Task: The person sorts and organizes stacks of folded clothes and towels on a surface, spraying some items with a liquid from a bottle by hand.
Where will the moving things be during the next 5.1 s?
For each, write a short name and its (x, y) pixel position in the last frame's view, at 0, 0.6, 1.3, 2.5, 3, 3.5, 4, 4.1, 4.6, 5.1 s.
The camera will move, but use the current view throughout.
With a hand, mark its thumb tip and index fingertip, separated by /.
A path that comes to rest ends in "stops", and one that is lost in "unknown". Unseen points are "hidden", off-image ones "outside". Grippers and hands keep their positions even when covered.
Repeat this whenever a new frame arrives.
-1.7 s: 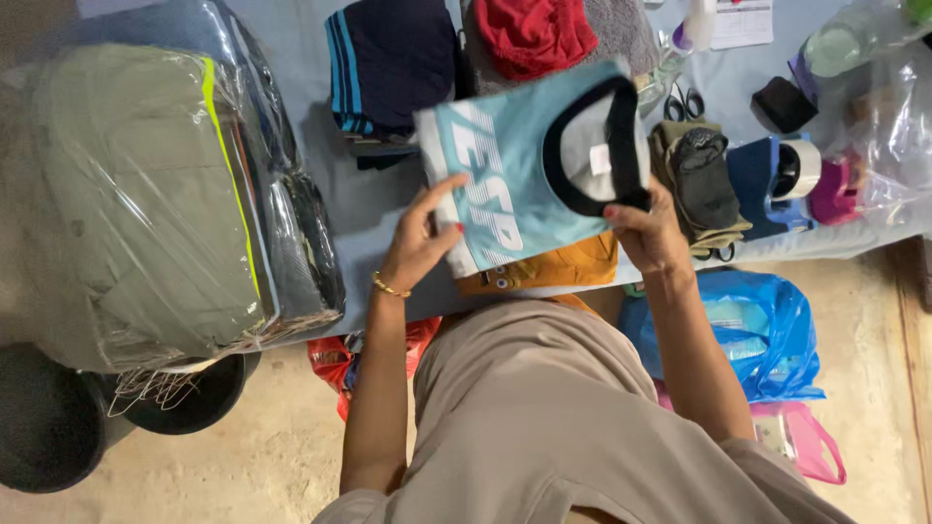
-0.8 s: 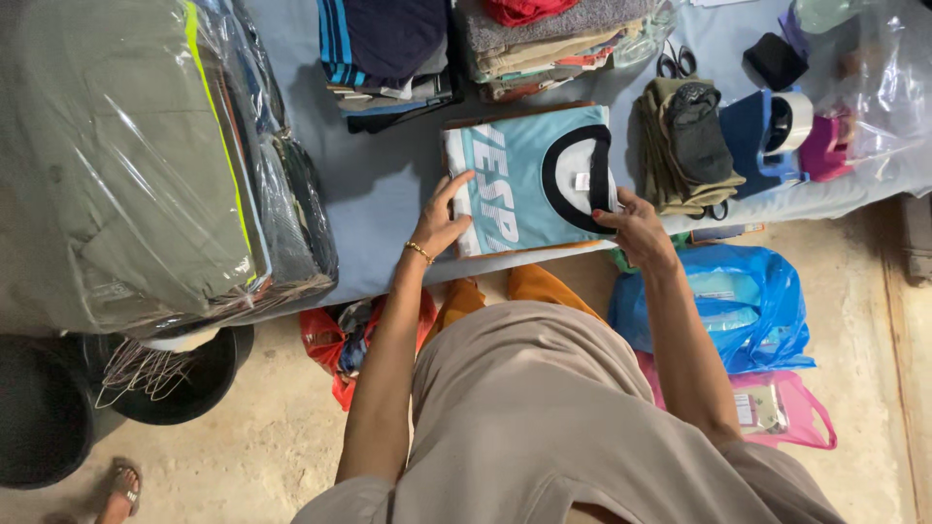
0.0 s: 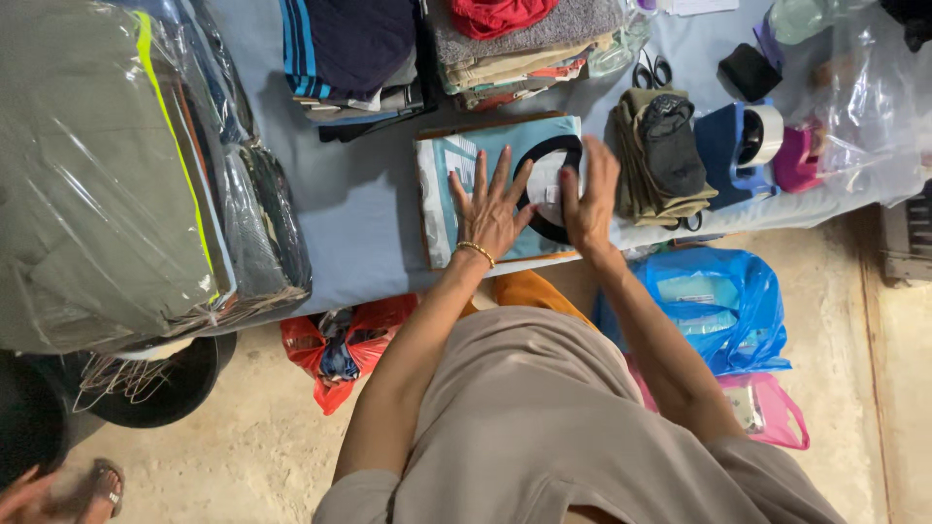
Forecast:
spray bottle with white and purple head: (626, 35) outside (583, 252) (606, 305) (547, 281) (548, 151) (555, 77) (579, 77) (587, 180) (481, 241)
left hand: (535, 200)/(531, 155) (499, 209)/(478, 160) (444, 182)/(426, 153) (481, 204)/(491, 177) (453, 201)/(415, 173) (450, 163)/(443, 157) (452, 170)/(434, 153) (447, 158)/(430, 151) (444, 221)/(421, 213) (442, 250)/(430, 251)
right hand: (568, 172)/(590, 139) outside (567, 261)/(556, 235) (585, 309)/(574, 280) (539, 280)/(529, 259) (536, 164)/(509, 136) (533, 99)/(533, 79) (563, 94)/(561, 79) (580, 187)/(578, 165) (487, 236)/(484, 218)

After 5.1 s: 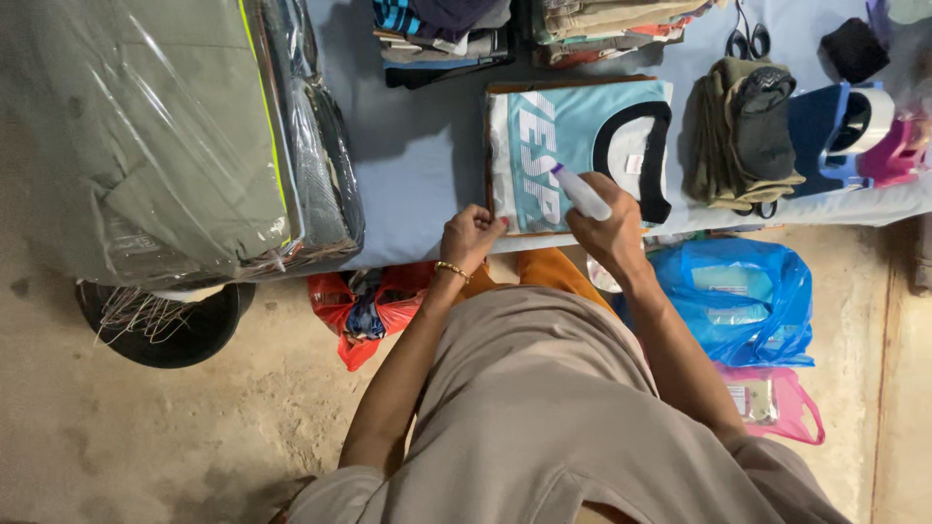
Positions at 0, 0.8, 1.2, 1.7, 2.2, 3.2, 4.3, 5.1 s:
spray bottle with white and purple head: (591, 211) (582, 283) (557, 287) (558, 289) (585, 284) (759, 146) (773, 62) (748, 16)
left hand: (503, 222)/(488, 222) (503, 215)/(488, 221) (534, 188)/(525, 201) (501, 205)/(481, 212) (495, 211)/(470, 207) (580, 165)/(571, 117) outside outside
right hand: (575, 208)/(573, 188) (565, 282)/(565, 254) (540, 282)/(533, 257) (540, 288)/(526, 263) (568, 280)/(564, 253) (735, 138)/(748, 118) (757, 50)/(769, 21) (727, 15)/outside

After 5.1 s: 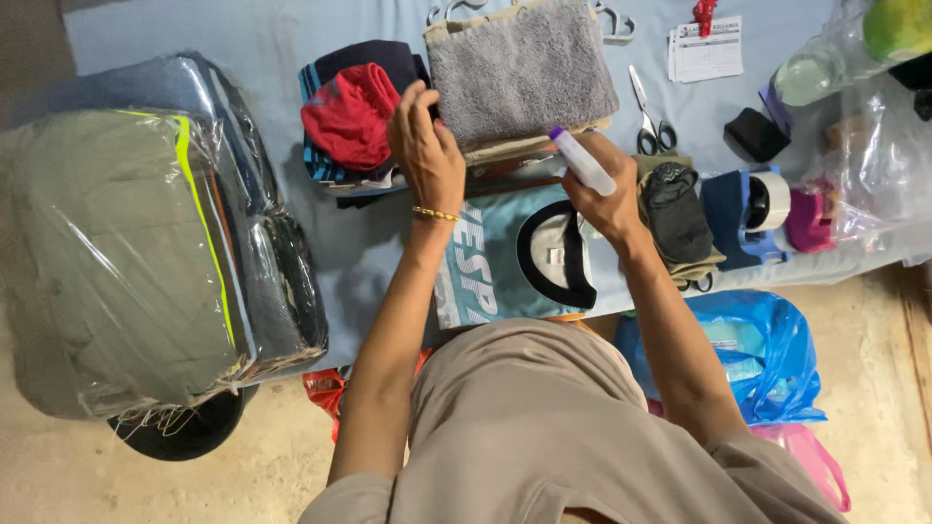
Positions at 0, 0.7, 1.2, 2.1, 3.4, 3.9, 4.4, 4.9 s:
spray bottle with white and purple head: (590, 169) (580, 180) (634, 184) (595, 189) (624, 192) (627, 188) (653, 183) (598, 146)
gray towel with folded beige clothes: (520, 73) (525, 49) (521, 74) (525, 48) (526, 76) (534, 57) (518, 246) (515, 249)
left hand: (441, 125)/(433, 97) (500, 52)/(492, 45) (536, 118)/(536, 83) (513, 72)/(509, 44) (448, 120)/(464, 147) (490, 70)/(487, 58) (482, 272)/(471, 247) (512, 185)/(502, 151)
right hand: (574, 168)/(570, 147) (569, 183)/(566, 152) (618, 180)/(618, 156) (580, 195)/(574, 161) (606, 181)/(617, 160) (607, 179)/(615, 159) (629, 180)/(639, 163) (582, 152)/(585, 134)

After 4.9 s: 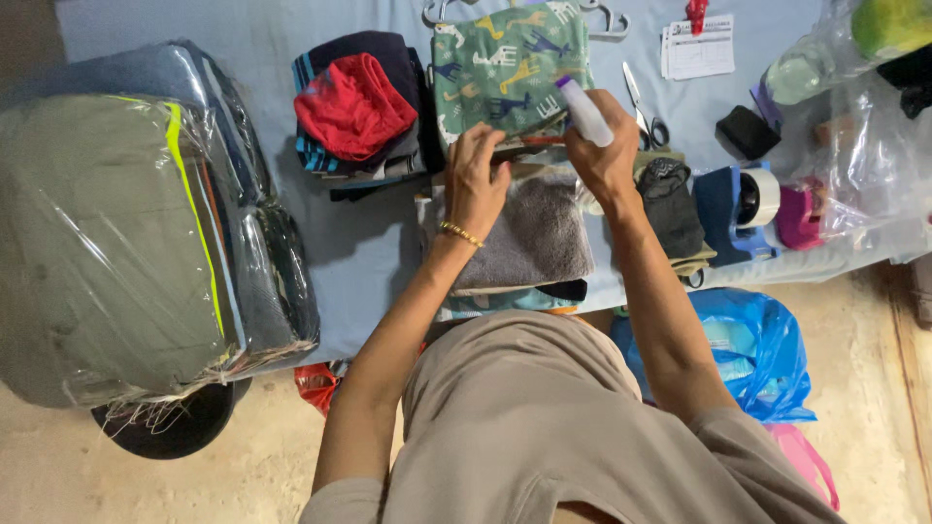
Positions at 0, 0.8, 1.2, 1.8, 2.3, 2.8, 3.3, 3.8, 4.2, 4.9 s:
spray bottle with white and purple head: (588, 124) (551, 194) (570, 161) (544, 186) (574, 178) (538, 185) (572, 185) (560, 191) (568, 167) (546, 190)
clothes bundle with green giraffe-print top: (510, 73) (503, 70) (502, 65) (493, 51) (495, 64) (493, 42) (501, 66) (505, 58) stops
left hand: (505, 165)/(495, 130) (458, 90)/(452, 100) (468, 68)/(460, 81) (474, 60)/(473, 64) (466, 116)/(446, 110) (485, 48)/(486, 49) (465, 101)/(448, 101) (476, 86)/(458, 93) stops
right hand: (573, 131)/(575, 112) (537, 206)/(528, 162) (555, 157)/(553, 129) (530, 195)/(518, 156) (560, 183)/(557, 149) (524, 194)/(514, 157) (559, 183)/(556, 154) (543, 198)/(537, 160) (552, 163)/(549, 136) (525, 198)/(514, 161)

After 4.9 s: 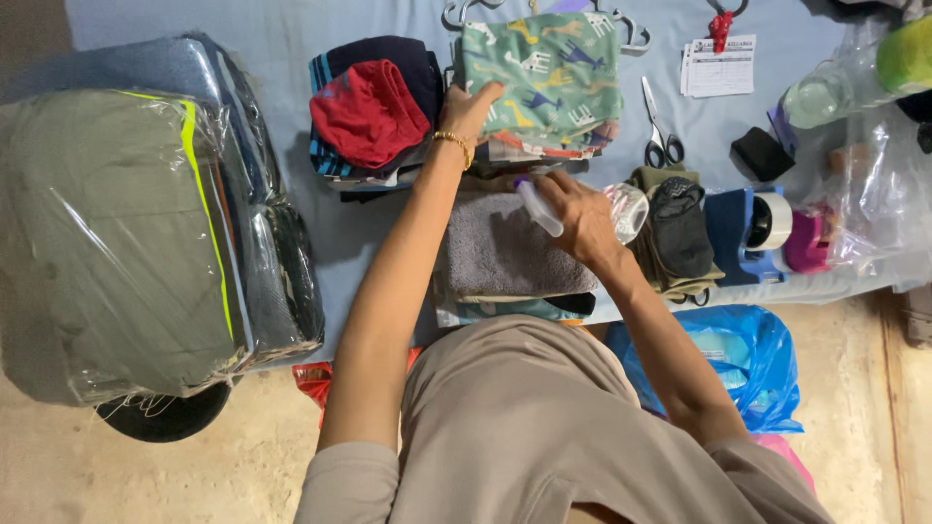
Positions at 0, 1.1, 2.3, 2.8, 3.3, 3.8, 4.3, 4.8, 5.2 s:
spray bottle with white and purple head: (568, 211) (572, 213) (579, 188) (647, 168) stops
clothes bundle with green giraffe-print top: (540, 77) (567, 75) (573, 65) (536, 87) (563, 64) (557, 96) (385, 302) (388, 279) (372, 287)
left hand: (499, 88)/(481, 94) (527, 63)/(506, 83) (539, 55)/(469, 38) (477, 98)/(489, 106) (515, 85)/(518, 86) (501, 140)/(496, 121) (385, 365)/(368, 346) (410, 338)/(399, 321) (347, 286)/(332, 263)
right hand: (545, 216)/(537, 179) (544, 219)/(541, 188) (546, 181)/(551, 159) (622, 155)/(649, 142) (630, 221)/(669, 205) (610, 166)/(570, 155) (404, 273)/(399, 232) (372, 259)/(355, 231) (365, 260)/(342, 235)

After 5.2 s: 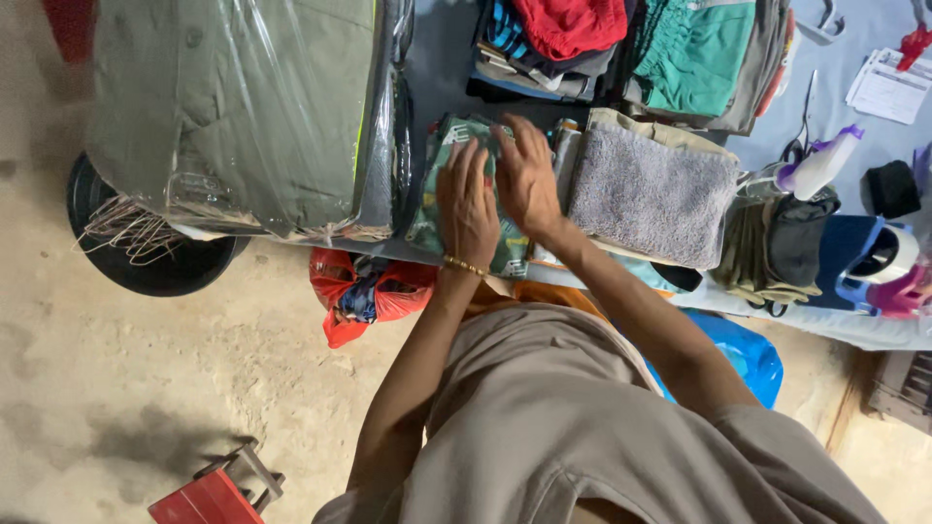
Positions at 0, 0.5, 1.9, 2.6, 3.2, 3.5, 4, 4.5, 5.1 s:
spray bottle with white and purple head: (808, 169) (808, 169) (839, 152) (828, 150) (829, 175) (832, 174) (844, 177) (826, 166) (824, 169)
clothes bundle with green giraffe-print top: (473, 199) (497, 205) stops
teal green shorts: (696, 52) (696, 52) (696, 52) (740, 46) (748, 27) (749, 65) (743, 60) (769, 35) (767, 66)
folded gray garments: (762, 70) (762, 70) (762, 70) (762, 70) (777, 57) (784, 95) (779, 93) (796, 63) (822, 88)
left hand: (488, 180)/(482, 150) (596, 181)/(589, 129) (720, 138)/(758, 87) (732, 99)/(741, 66) (736, 71)/(742, 35) (728, 132)/(760, 85) (709, 141)/(750, 82) (735, 107)/(753, 60) (757, 168)/(812, 86)
right hand: (503, 163)/(497, 125) (588, 187)/(595, 150) (844, 146)/(854, 128) (834, 143)/(841, 127) (832, 171)/(837, 139) (835, 167)/(843, 144) (842, 164)/(855, 144) (823, 164)/(835, 144) (819, 170)/(817, 141)

